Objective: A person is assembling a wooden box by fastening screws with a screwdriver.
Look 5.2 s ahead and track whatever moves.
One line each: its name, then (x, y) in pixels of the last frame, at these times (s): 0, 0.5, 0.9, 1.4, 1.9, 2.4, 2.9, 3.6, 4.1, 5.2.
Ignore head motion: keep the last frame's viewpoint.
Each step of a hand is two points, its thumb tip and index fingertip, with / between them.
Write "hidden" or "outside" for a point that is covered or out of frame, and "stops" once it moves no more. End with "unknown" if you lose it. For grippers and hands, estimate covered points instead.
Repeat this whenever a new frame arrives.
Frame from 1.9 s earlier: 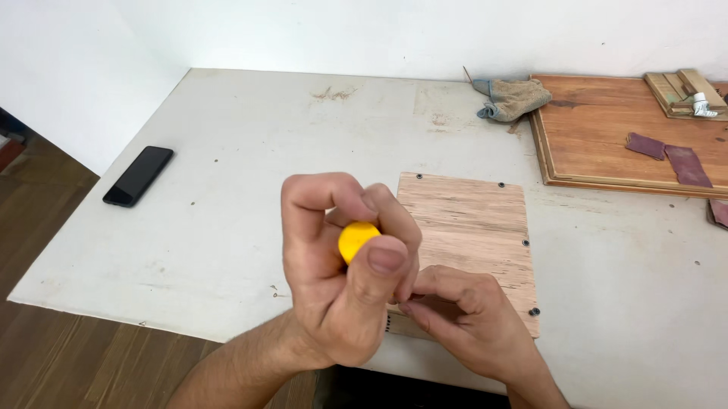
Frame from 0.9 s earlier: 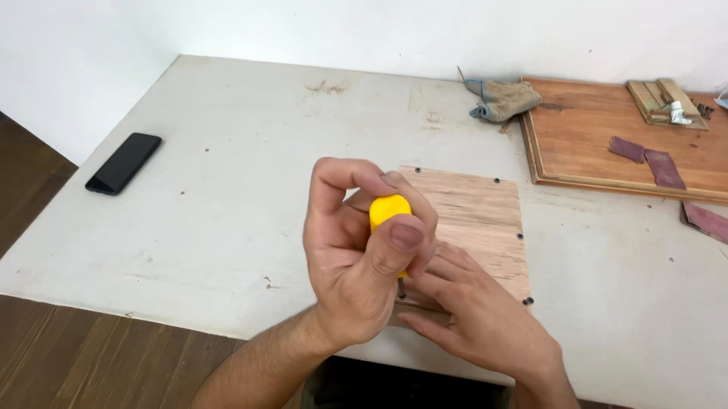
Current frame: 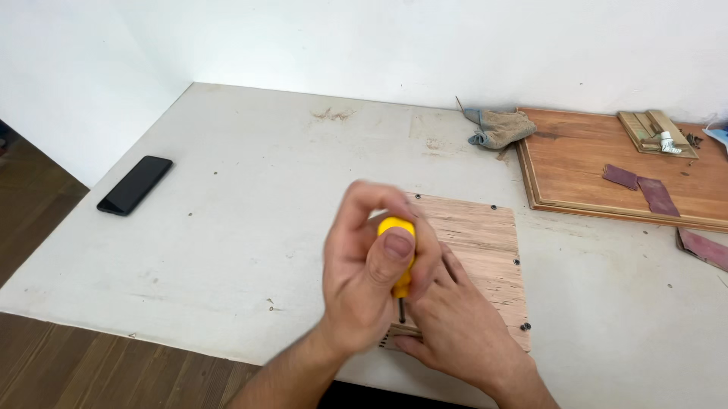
yellow-handled screwdriver: (399, 264) (415, 252) (426, 253) (386, 271) (386, 292) (404, 248) (401, 287) (415, 264) (422, 270) (417, 294)
left hand: (405, 251)/(421, 235) (454, 225)/(478, 233) (451, 230)/(471, 262) (378, 231)/(405, 228) (346, 235)/(373, 259) (409, 206)/(410, 236) (439, 266)/(424, 297) (412, 205)/(440, 221) (388, 215)/(412, 235) (413, 230)/(421, 270)
right hand: (395, 338)/(388, 269) (395, 340)/(382, 271) (408, 345)/(415, 295) (411, 345)/(407, 257) (413, 344)/(411, 259) (411, 344)/(417, 260) (416, 336)/(416, 255) (414, 344)/(414, 257) (413, 342)/(416, 264) (486, 335)/(492, 299)

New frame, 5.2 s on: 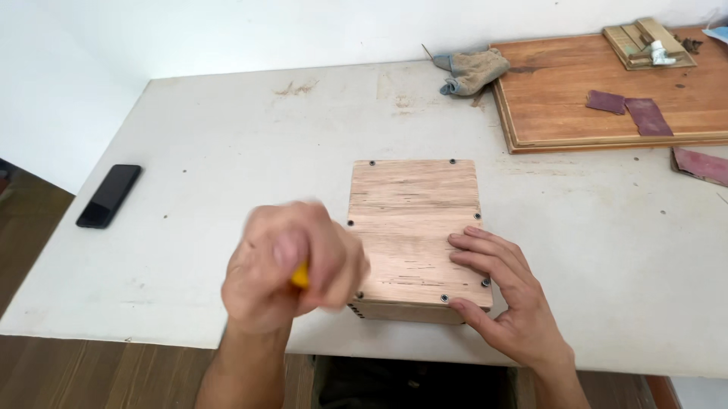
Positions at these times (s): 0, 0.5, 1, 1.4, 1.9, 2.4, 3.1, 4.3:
yellow-handled screwdriver: (301, 276) (306, 264) (465, 258) (490, 238) (551, 215) (554, 257) (527, 214) (538, 203)
left hand: (280, 210)/(312, 249) (243, 215)/(301, 249) (426, 227)/(455, 240) (475, 211)/(481, 224) (595, 222)/(558, 208) (513, 198)/(534, 227) (522, 161)/(565, 153) (551, 140)/(561, 162)
right hand: (446, 297)/(448, 260) (457, 296)/(453, 259) (474, 308)/(469, 272) (481, 287)/(465, 274) (468, 293)/(466, 285) (471, 294)/(475, 269) (483, 280)/(464, 272) (463, 298)/(475, 251)

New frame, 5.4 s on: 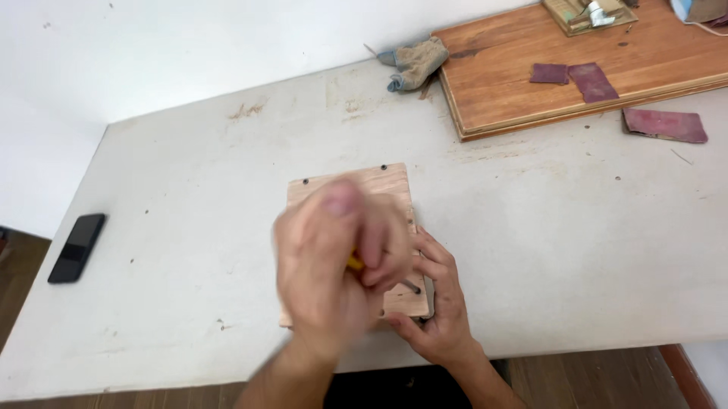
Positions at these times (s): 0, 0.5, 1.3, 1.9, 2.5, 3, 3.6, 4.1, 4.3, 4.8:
yellow-handled screwdriver: (357, 264) (376, 256) (353, 296) (363, 277) (382, 264) (366, 251) (353, 235) (367, 242) (372, 245) (336, 241)
left hand: (319, 181)/(343, 217) (363, 162)/(381, 206) (303, 205)/(352, 237) (388, 306)/(381, 321) (423, 227)/(442, 266) (352, 171)/(390, 217) (429, 243)/(386, 270) (364, 205)/(380, 258) (444, 289)/(400, 318) (321, 197)/(366, 227)
right hand: (391, 320)/(403, 263) (396, 314)/(403, 269) (398, 309)/(409, 268) (400, 314)/(416, 270) (391, 307)/(435, 238) (395, 317)/(409, 263) (390, 309)/(406, 302) (395, 312)/(407, 283) (395, 316)/(413, 269) (394, 318)/(407, 261)

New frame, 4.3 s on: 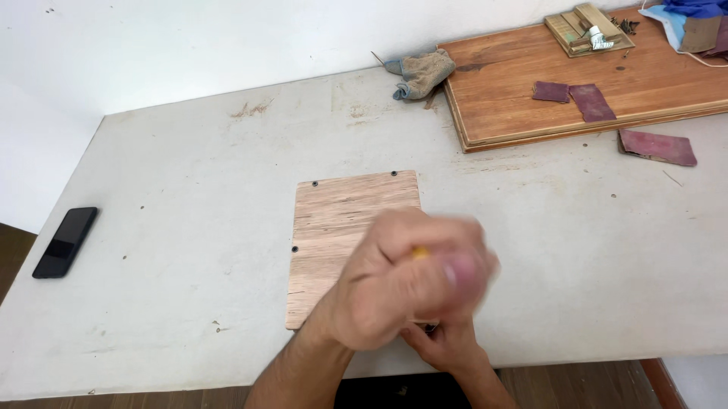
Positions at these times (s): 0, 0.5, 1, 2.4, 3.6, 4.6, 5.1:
yellow-handled screwdriver: (420, 254) (389, 248) (227, 287) (280, 234) (270, 238) stops
wooden box: (361, 250) (361, 250) (361, 250) (371, 256) (382, 253) (408, 252) (404, 249)
left hand: (490, 300)/(438, 327) (362, 205)/(400, 236) (209, 220)/(220, 215) (283, 212)/(278, 200) (302, 208)/(321, 215) (312, 215)/(332, 210) (305, 204)/(328, 209)
right hand: (402, 325)/(420, 279) (403, 327)/(416, 271) (418, 330)/(423, 295) (434, 243)/(426, 215) (424, 262)/(414, 254) (448, 334)/(471, 291) (458, 331)/(486, 287)

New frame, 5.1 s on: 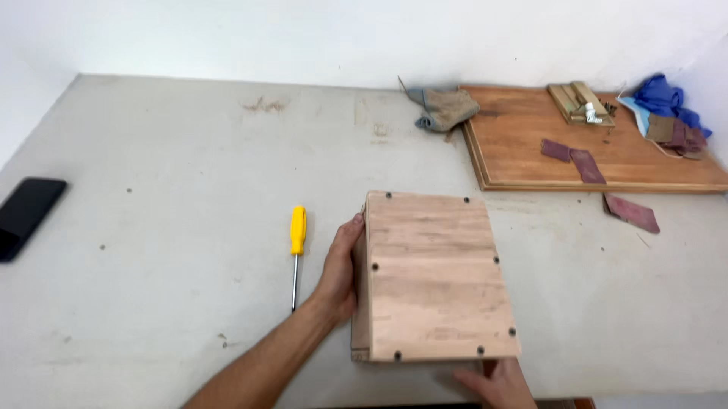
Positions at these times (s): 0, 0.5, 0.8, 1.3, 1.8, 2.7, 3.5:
wooden box: (432, 278) (449, 268) (442, 229) (419, 212) (414, 207) (415, 207) (409, 210)
left hand: (362, 224)/(373, 230) (372, 185)/(391, 184) (368, 175)/(392, 157) (359, 172)/(371, 141) (349, 164)/(348, 127) (325, 201)/(320, 180) (303, 224)/(302, 215)
right hand: (464, 363)/(487, 322) (482, 323)/(482, 278) (454, 296)/(464, 261) (428, 274)/(440, 245) (430, 271)/(441, 242) (423, 266)/(437, 244) (421, 267)/(436, 243)

